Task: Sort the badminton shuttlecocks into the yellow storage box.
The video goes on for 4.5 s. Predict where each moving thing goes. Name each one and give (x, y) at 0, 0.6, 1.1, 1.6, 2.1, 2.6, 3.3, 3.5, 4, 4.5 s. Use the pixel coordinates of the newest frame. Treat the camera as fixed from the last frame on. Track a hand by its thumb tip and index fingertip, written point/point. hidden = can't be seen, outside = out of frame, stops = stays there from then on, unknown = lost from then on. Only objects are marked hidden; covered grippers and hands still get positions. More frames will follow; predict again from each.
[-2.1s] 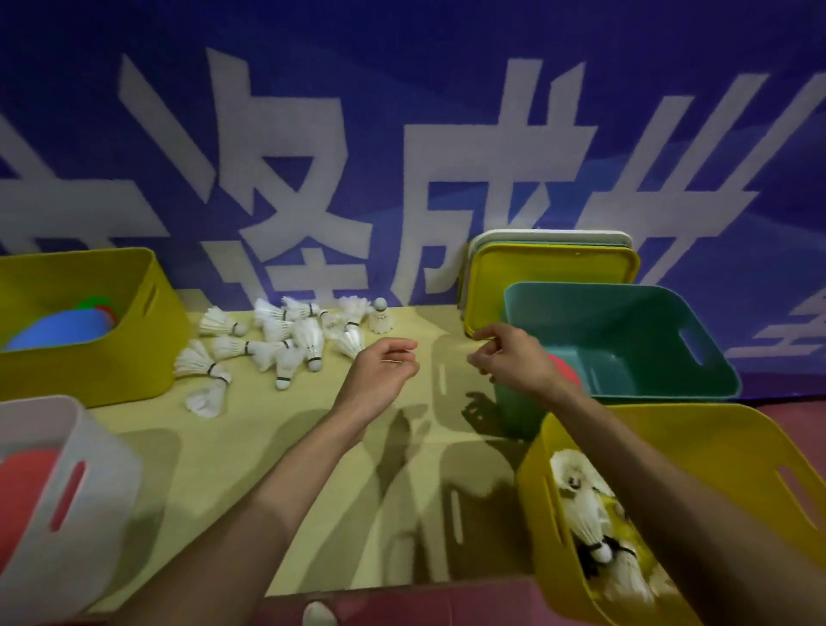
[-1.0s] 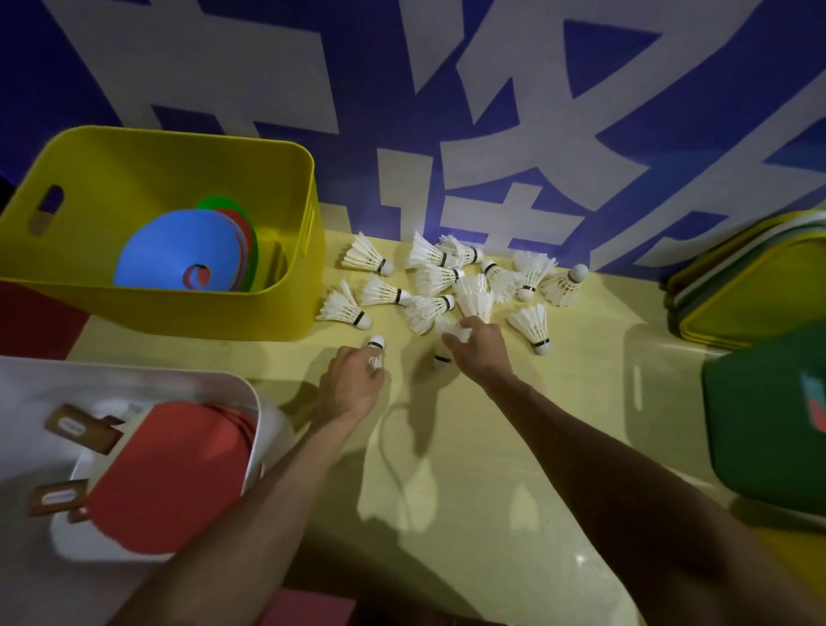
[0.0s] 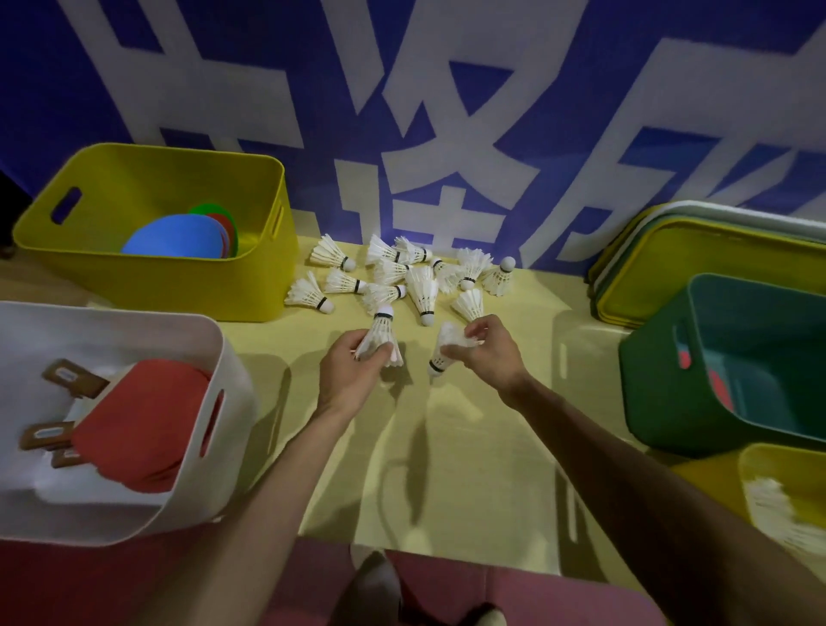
white shuttlecock: (379, 336) outside outside hidden hidden hidden hidden hidden hidden hidden
white shuttlecock: (447, 348) (721, 422) outside hidden hidden hidden hidden hidden hidden hidden
white shuttlecock: (382, 296) (382, 296) (382, 296) (382, 296) (382, 296) (382, 296) (399, 308) (401, 319) (400, 347) (427, 338)
white shuttlecock: (425, 303) (425, 303) (425, 303) (425, 303) (425, 303) (425, 303) (430, 333) (432, 343) (460, 370) (500, 362)
white shuttlecock: (421, 280) (421, 280) (421, 280) (421, 280) (421, 280) (421, 280) (427, 309) (432, 315) (440, 324) (440, 324)
left hand: (387, 343)/(379, 335) (690, 431)/(665, 403) outside outside (491, 294)/(499, 283) (357, 282)/(359, 273) (400, 314)/(394, 295) (403, 330)/(400, 306) (406, 359)/(409, 339) (435, 350)/(428, 329)
right hand: (441, 348)/(464, 332) (746, 414)/(745, 375) outside outside (547, 315)/(545, 309) (420, 293)/(435, 283) (418, 308)/(435, 310) (424, 318)/(438, 324) (436, 337)/(440, 321) (495, 343)/(503, 319)

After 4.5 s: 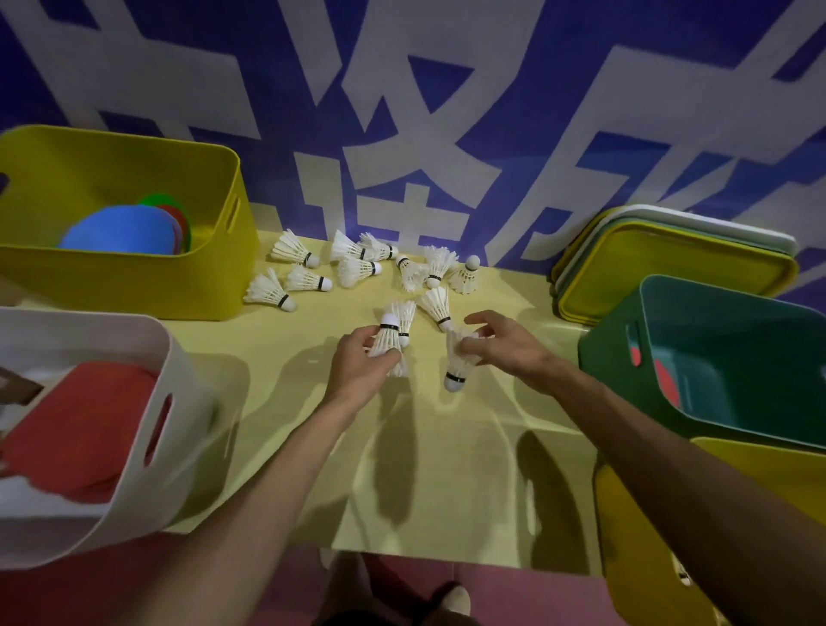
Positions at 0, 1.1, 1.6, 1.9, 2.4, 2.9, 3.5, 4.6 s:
white shuttlecock: (387, 338) (793, 540) hidden hidden hidden hidden hidden hidden
white shuttlecock: (460, 361) (788, 526) hidden hidden hidden hidden hidden hidden
white shuttlecock: (404, 319) (404, 319) (404, 319) (404, 319) (404, 319) (403, 319) (419, 322) (741, 468)
white shuttlecock: (438, 307) (438, 307) (438, 307) (438, 307) (438, 307) (434, 303) (445, 318) (801, 483)
left hand: (394, 351)/(388, 329) outside/(784, 485) (737, 447)/(756, 437) (569, 354)/(582, 343) (407, 301)/(409, 288) (415, 311)/(404, 291) (428, 309)/(414, 296) (776, 471)/(755, 430)
right hand: (453, 344)/(463, 319) (812, 539)/(806, 479) (770, 444)/(762, 440) (616, 359)/(609, 355) (465, 308)/(475, 291) (433, 312)/(444, 274) (447, 320)/(459, 319) outside

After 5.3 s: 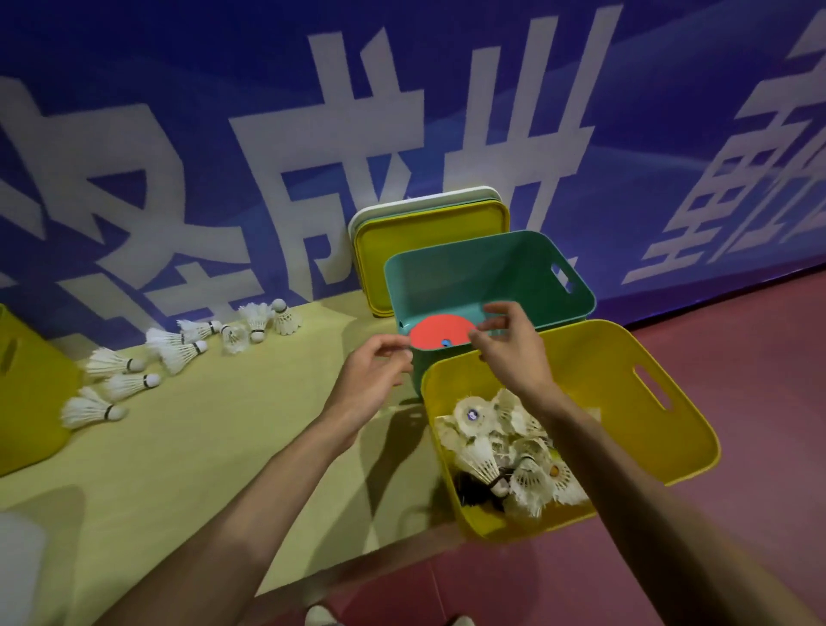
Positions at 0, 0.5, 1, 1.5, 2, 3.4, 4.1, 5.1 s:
white shuttlecock: (90, 409) (90, 409) (90, 409) (89, 404) (127, 414) (394, 326) hidden hidden
white shuttlecock: (130, 385) (130, 385) (130, 385) (130, 385) (167, 405) (451, 320) hidden hidden
left hand: (406, 350)/(413, 341) (156, 346)/(162, 335) (85, 398)/(91, 390) (95, 399)/(54, 393) (106, 411)/(101, 420) (375, 320)/(366, 319) (461, 357)/(463, 348) (91, 361)/(94, 354)
right hand: (468, 331)/(482, 308) (227, 332)/(242, 310) (123, 363)/(135, 345) (120, 391)/(96, 365) (151, 409)/(154, 392) (438, 318)/(435, 290) (493, 339)/(489, 329) (167, 350)/(179, 337)

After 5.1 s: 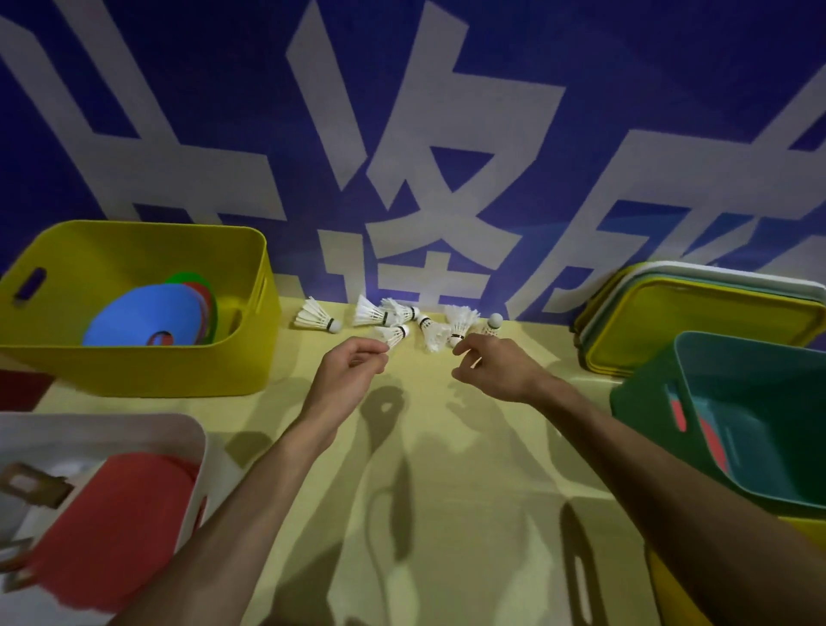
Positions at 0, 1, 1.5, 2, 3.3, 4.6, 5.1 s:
white shuttlecock: (391, 336) (395, 345) (412, 398) (422, 435) hidden hidden hidden
white shuttlecock: (434, 333) (419, 341) (437, 407) (481, 435) hidden hidden hidden
left hand: (385, 357)/(390, 349) (400, 349)/(388, 337) (416, 410)/(423, 386) (428, 447)/(415, 417) outside (368, 351)/(367, 331) (372, 326)/(377, 311)
right hand: (451, 368)/(452, 351) (414, 342)/(422, 331) (434, 404)/(446, 396) (477, 435)/(487, 440) outside (436, 346)/(440, 331) (405, 337)/(394, 295)

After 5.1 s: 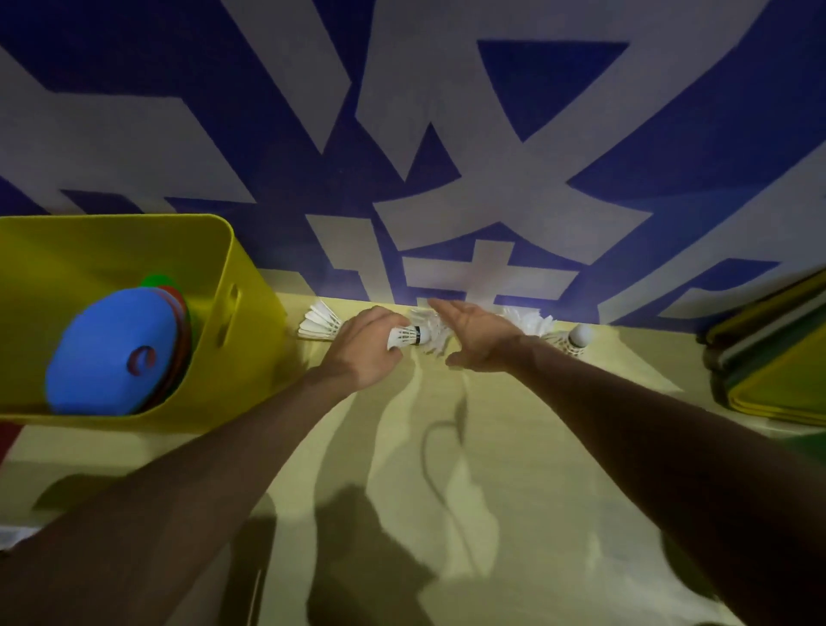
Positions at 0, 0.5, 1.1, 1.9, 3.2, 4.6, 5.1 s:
white shuttlecock: (404, 336) (408, 371) (429, 450) outside hidden hidden hidden
white shuttlecock: (432, 330) (446, 361) (520, 422) outside hidden hidden hidden
white shuttlecock: (320, 324) (320, 324) (320, 324) (320, 324) (320, 324) (341, 329) (395, 385)
white shuttlecock: (523, 321) (523, 321) (523, 321) (523, 321) (523, 321) (523, 324) (499, 388)
left hand: (398, 345)/(408, 321) (408, 388)/(400, 364) (441, 470)/(423, 447) unknown
right hand: (446, 359)/(431, 296) (447, 371)/(452, 333) (510, 469)/(533, 405) outside outside (492, 353)/(526, 311) (495, 376)/(516, 381)

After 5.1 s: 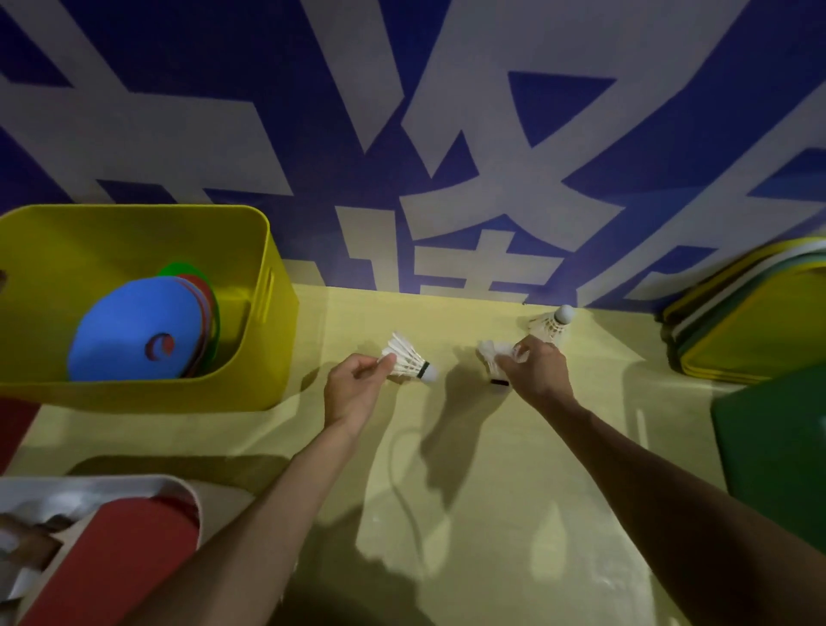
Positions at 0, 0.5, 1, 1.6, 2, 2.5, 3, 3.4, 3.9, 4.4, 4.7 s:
white shuttlecock: (409, 360) (463, 373) outside outside hidden hidden hidden hidden hidden hidden hidden
white shuttlecock: (498, 361) (555, 391) outside outside hidden hidden hidden hidden hidden hidden hidden
white shuttlecock: (552, 325) (552, 325) (552, 325) (552, 325) (552, 325) (552, 325) (552, 325) (550, 328) (544, 359) (553, 395) (663, 429)
left hand: (392, 357)/(386, 368) (444, 398)/(445, 396) outside outside outside outside (552, 407)/(560, 393) (473, 374)/(472, 353) (433, 364)/(438, 351) (490, 403)/(500, 387) (626, 491)/(644, 478)
right hand: (496, 350)/(513, 354) (542, 377)/(553, 352) outside outside outside outside (627, 431)/(621, 410) (572, 357)/(572, 305) (556, 356)/(558, 334) (584, 435)/(575, 381) (755, 507)/(728, 457)

